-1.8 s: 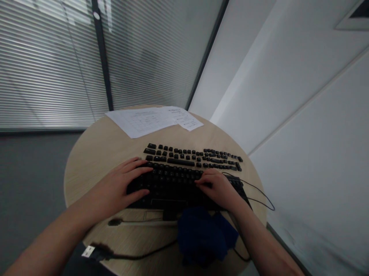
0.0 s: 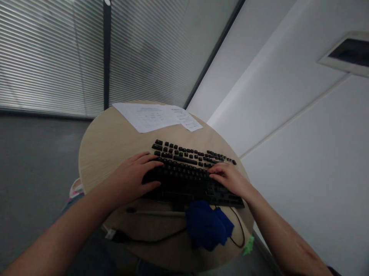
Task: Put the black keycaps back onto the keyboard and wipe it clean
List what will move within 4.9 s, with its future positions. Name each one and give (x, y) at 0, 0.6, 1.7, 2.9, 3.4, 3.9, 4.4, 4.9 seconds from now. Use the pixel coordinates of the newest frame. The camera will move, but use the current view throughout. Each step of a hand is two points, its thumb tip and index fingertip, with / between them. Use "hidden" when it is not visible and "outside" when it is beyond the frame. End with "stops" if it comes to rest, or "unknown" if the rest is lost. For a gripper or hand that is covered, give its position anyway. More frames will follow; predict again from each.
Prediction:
black keycap: (209, 152) (209, 152) (209, 152) (210, 148) (210, 177) (210, 181) (209, 181) hidden
right hand: (210, 174)/(207, 173) (207, 181)/(203, 180) (211, 171)/(207, 173) (210, 149)/(208, 148) (211, 180)/(208, 177) (210, 183)/(207, 183) (209, 183)/(207, 183) (223, 157)/(219, 156)

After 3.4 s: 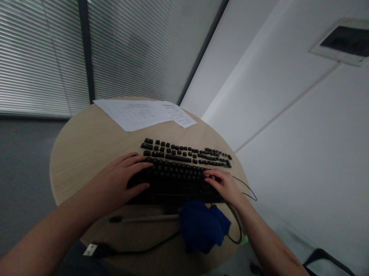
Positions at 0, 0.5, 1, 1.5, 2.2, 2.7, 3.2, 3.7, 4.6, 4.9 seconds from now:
black keycap: (207, 150) (207, 150) (207, 150) (207, 150) (206, 148) (216, 160) (217, 174) (212, 175) stops
right hand: (206, 178)/(203, 175) (205, 182)/(202, 181) (204, 181)/(201, 181) (217, 154)/(213, 152) (209, 149)/(206, 148) (215, 163)/(213, 160) (216, 176)/(212, 169) (213, 180)/(208, 173) (211, 181)/(205, 179) (209, 181)/(204, 181)

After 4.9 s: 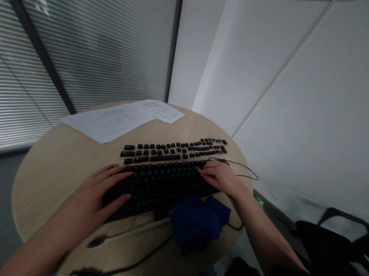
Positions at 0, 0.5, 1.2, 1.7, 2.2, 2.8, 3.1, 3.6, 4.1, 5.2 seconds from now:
black keycap: (201, 169) (212, 162) (201, 169) (199, 166) hidden hidden hidden hidden hidden hidden
black keycap: (203, 140) (203, 140) (203, 140) (203, 140) (203, 140) (200, 140) (198, 138) (216, 156) (212, 160) (207, 169)
left hand: (128, 194)/(130, 176) (128, 194)/(129, 175) (128, 200)/(132, 185) (128, 201)/(135, 186) (132, 199)/(140, 184) (128, 205)/(139, 186) (127, 206)/(138, 186) (102, 194)/(121, 179) (100, 191)/(117, 174) (104, 188)/(117, 176)
right hand: (201, 174)/(196, 176) (218, 161)/(209, 158) (208, 172)/(198, 172) (209, 170)/(198, 168) (208, 137)/(206, 137) (203, 140)/(202, 139) (201, 138)/(200, 137) (218, 159)/(218, 157) (217, 162)/(212, 162) (210, 171)/(206, 167)

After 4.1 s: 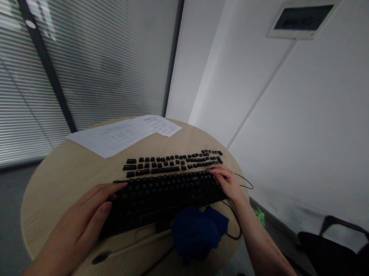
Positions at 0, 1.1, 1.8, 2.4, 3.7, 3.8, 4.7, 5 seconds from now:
black keycap: (210, 170) (206, 179) (206, 180) (205, 181) hidden hidden hidden hidden
left hand: (109, 203)/(124, 187) (112, 200)/(123, 188) (112, 201)/(120, 190) (113, 202)/(122, 189) (117, 199)/(123, 191) stops
right hand: (215, 172)/(210, 172) (208, 181)/(204, 178) (208, 183)/(205, 179) (208, 183)/(206, 182) (215, 161)/(212, 159) (214, 154)/(211, 153) (204, 150)/(202, 149) (209, 152)/(209, 150)

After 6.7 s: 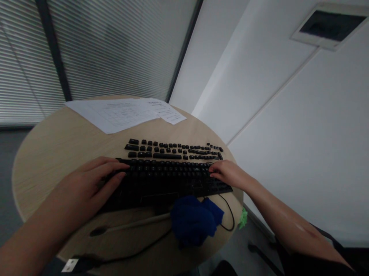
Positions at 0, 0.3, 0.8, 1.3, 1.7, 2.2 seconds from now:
right hand: (212, 175)/(210, 174) (211, 175)/(210, 175) (210, 175)/(211, 177) (210, 175)/(209, 178) (217, 145)/(215, 145) (209, 145)/(207, 143)

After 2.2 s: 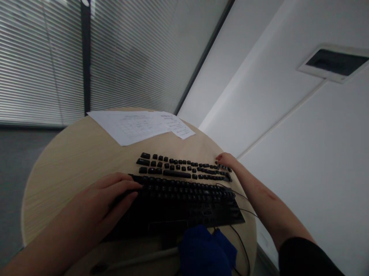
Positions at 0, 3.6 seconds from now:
black keycap: (217, 162) (232, 194)
left hand: (136, 195)/(141, 191) (130, 194)/(131, 186)
right hand: (218, 163)/(216, 161) (232, 199)/(226, 195)

